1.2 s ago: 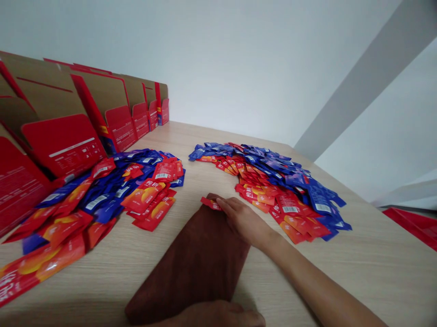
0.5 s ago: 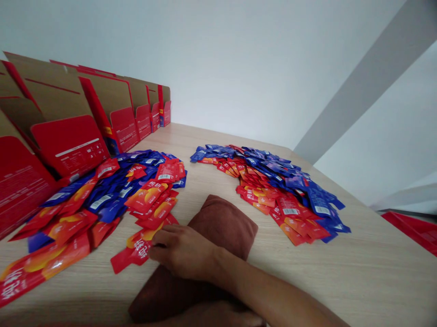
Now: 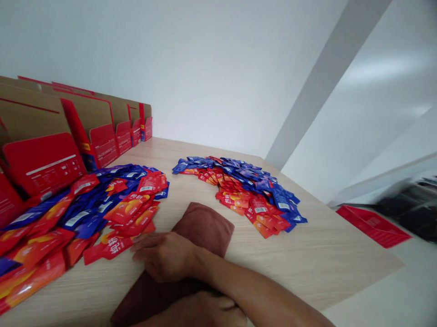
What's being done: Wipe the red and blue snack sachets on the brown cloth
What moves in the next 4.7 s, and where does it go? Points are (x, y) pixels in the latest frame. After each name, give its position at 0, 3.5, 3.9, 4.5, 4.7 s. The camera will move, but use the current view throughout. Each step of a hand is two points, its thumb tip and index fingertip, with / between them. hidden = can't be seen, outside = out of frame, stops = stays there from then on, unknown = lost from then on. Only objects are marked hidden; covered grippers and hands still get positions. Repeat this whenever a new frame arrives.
red snack sachet: hidden (205, 242) (174, 258) (197, 240) (205, 234)
right hand: (142, 262)/(133, 261) (187, 231)/(182, 212) (169, 276)/(160, 247) (208, 220)/(194, 205) (203, 222)/(185, 210)

